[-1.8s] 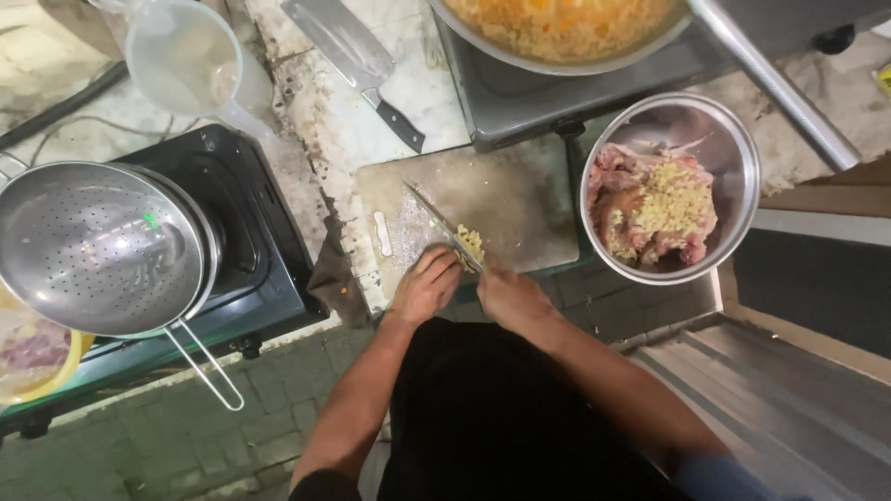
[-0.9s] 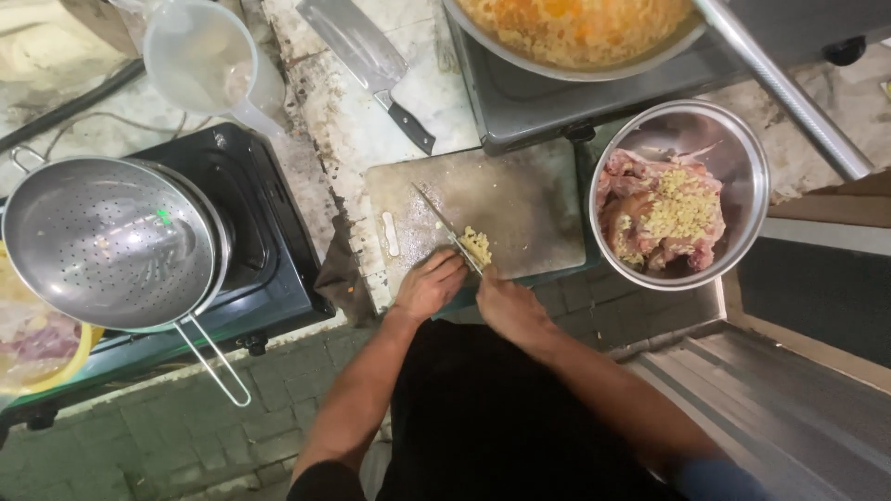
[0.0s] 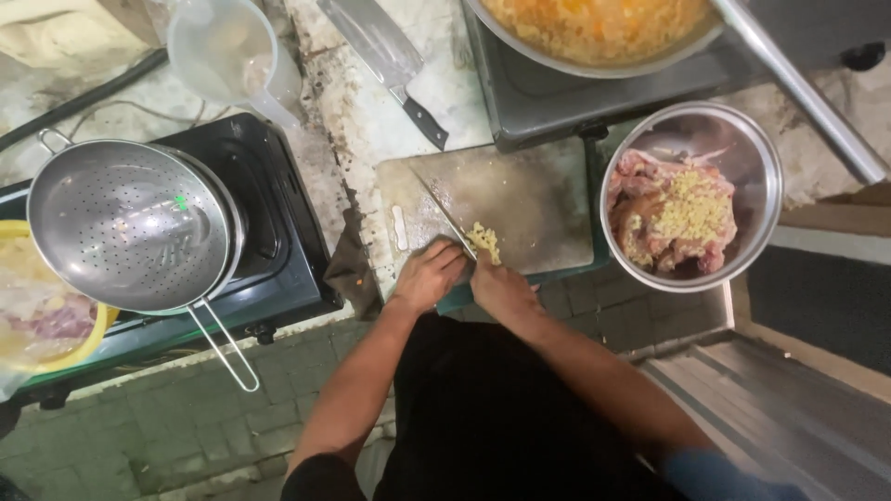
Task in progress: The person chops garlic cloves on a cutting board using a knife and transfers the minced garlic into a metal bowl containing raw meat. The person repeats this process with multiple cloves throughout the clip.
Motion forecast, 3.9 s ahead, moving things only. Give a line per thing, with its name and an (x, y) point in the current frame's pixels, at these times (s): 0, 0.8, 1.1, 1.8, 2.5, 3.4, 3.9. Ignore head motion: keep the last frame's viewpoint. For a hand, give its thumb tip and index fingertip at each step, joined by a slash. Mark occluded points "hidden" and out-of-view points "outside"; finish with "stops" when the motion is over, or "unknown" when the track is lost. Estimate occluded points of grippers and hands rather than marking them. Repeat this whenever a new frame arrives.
pointed chef's knife: (452, 224) (455, 234) (455, 236) (477, 237) (473, 240) (460, 233) (454, 227)
pile of minced garlic: (482, 242) (481, 242) (480, 247) (481, 256) (469, 248) (464, 244) (463, 242)
left hand: (464, 266)/(466, 263) (465, 261)/(465, 264) (463, 264)/(463, 263) (473, 258)/(479, 248) (474, 268)/(473, 260) (460, 268)/(462, 260) (450, 267)/(455, 257)
right hand: (481, 280)/(486, 269) (482, 285)/(489, 276) (482, 283)/(488, 270) (505, 279)/(509, 277) (501, 294)/(509, 289) (483, 283)/(493, 271) (471, 284)/(482, 269)

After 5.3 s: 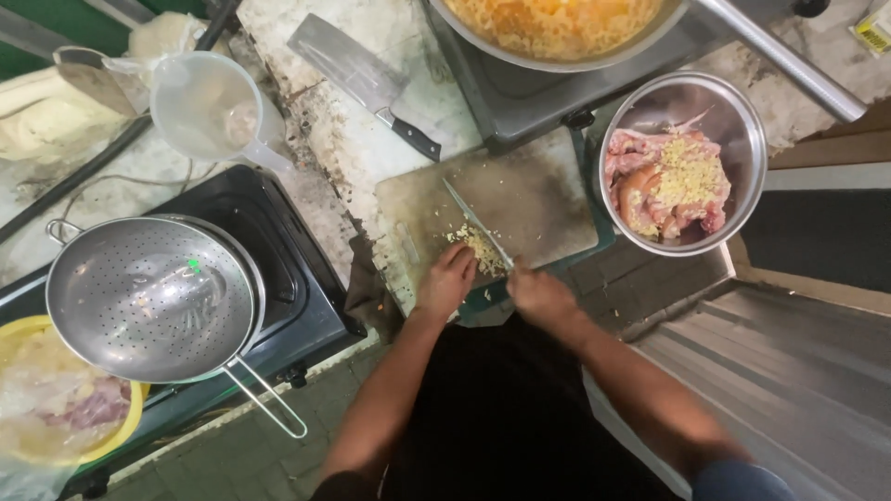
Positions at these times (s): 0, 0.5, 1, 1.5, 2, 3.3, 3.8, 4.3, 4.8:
pointed chef's knife: (484, 232) (476, 228) (474, 231) (470, 233) (496, 229) (482, 234) (498, 230) (487, 231) (501, 243)
left hand: (476, 257)/(472, 250) (476, 259)/(478, 253) (474, 262)/(470, 263) (473, 264)/(471, 264) (459, 245)/(459, 231) (472, 255)/(474, 249) (486, 249)/(486, 240) (485, 251)/(486, 245) (478, 255)/(478, 228)
right hand: (512, 278)/(517, 269) (496, 276)/(504, 262) (487, 283)/(497, 273) (483, 282)/(491, 276) (516, 275)/(521, 267) (493, 279)/(500, 272) (507, 276)/(517, 254) (491, 278)/(500, 274) (521, 303)/(540, 287)

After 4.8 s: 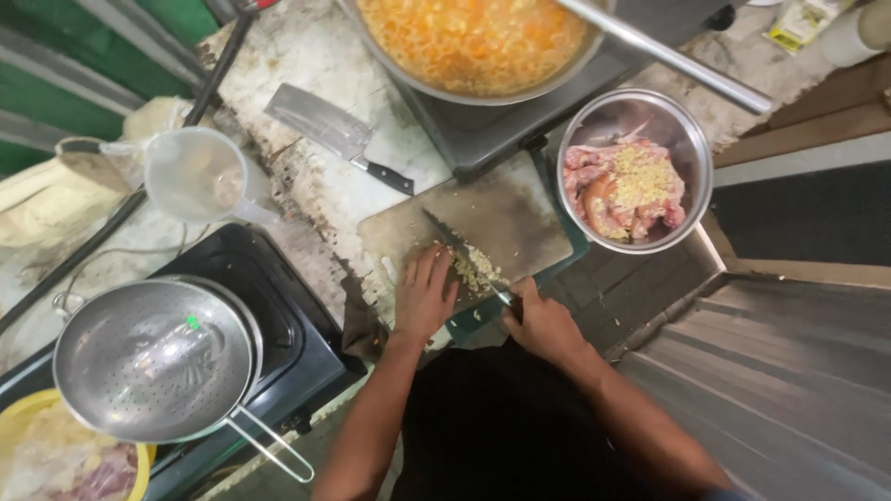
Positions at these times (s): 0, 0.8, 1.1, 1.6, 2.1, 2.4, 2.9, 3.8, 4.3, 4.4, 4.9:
pointed chef's knife: (476, 264) (742, 211) (853, 236) (671, 229) (545, 260) (512, 268) (448, 275) (700, 264) (686, 222) (628, 243) (500, 277)
pile of minced garlic: (472, 266) (628, 175) stops
left hand: (457, 279)/(452, 253) (740, 212)/(757, 197) (699, 151)/(693, 125) (589, 184)/(587, 181) (497, 304)/(438, 251) (487, 290)/(434, 234) (476, 251)/(439, 226) (643, 141)/(639, 129) (614, 195)/(614, 182) (547, 218)/(545, 204) (455, 258)/(453, 243)
right hand: (504, 317)/(520, 300) (769, 277)/(795, 261) outside (737, 281)/(725, 265) (578, 295)/(569, 294) (540, 303)/(530, 301) (477, 319)/(469, 315) (723, 335)/(716, 322) (712, 285)/(705, 272) (670, 291)/(662, 284) (539, 302)/(531, 304)

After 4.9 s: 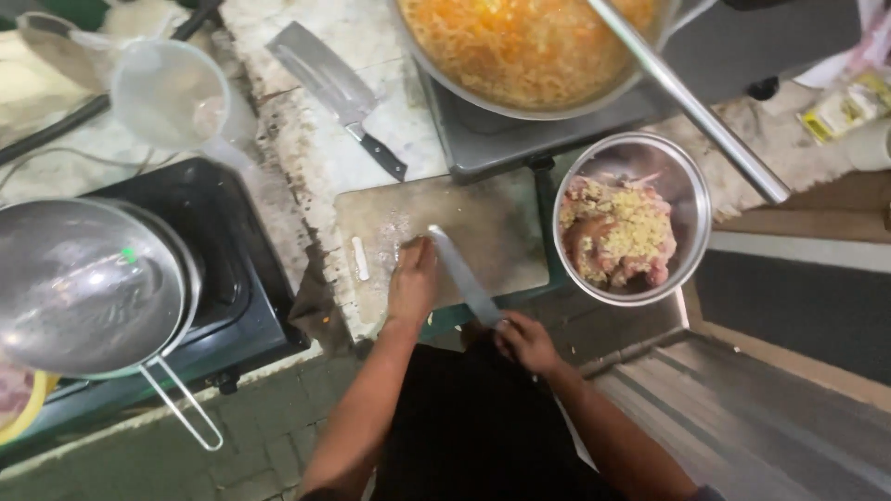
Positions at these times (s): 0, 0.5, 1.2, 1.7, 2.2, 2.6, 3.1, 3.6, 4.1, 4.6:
pointed chef's knife: (471, 288) (443, 290) (723, 337) (535, 315) (549, 297) (707, 298) (564, 284) (435, 289) (397, 312) (390, 311)
left hand: (429, 258)/(431, 242) (423, 261)/(416, 247) (635, 233)/(637, 235) (436, 328)/(427, 322) (455, 323)/(452, 322) (614, 256)/(616, 254) (431, 312)/(426, 333) outside outside (16, 314)/outside
right hand: (502, 324)/(494, 324) (470, 330)/(463, 324) (724, 397)/(709, 406) (585, 348)/(575, 337) (585, 347)/(578, 339) (694, 364)/(691, 357) (594, 337)/(595, 332) (461, 331)/(463, 329) (415, 363)/(418, 352) (408, 362)/(409, 352)

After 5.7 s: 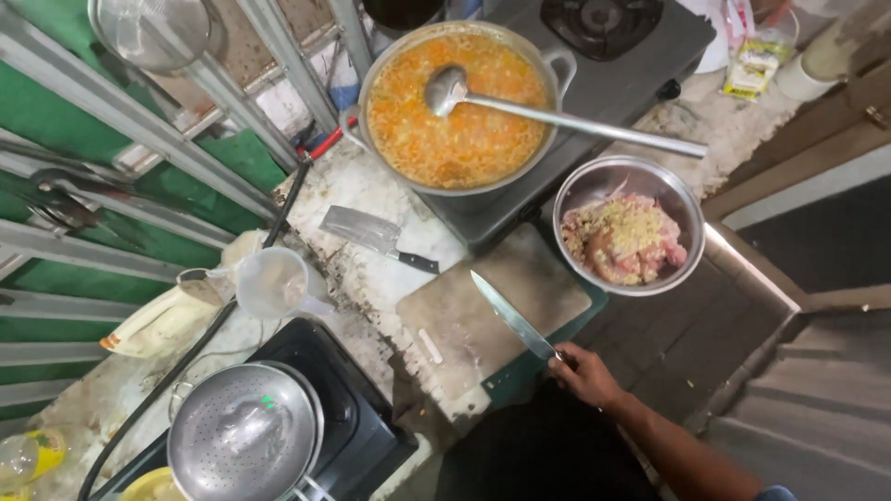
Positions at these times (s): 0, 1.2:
pointed chef's knife: (521, 326) (546, 301)
left hand: (171, 453)/(185, 437) (505, 310)/(500, 297)
right hand: (552, 363)/(548, 358) (591, 340)/(573, 316)

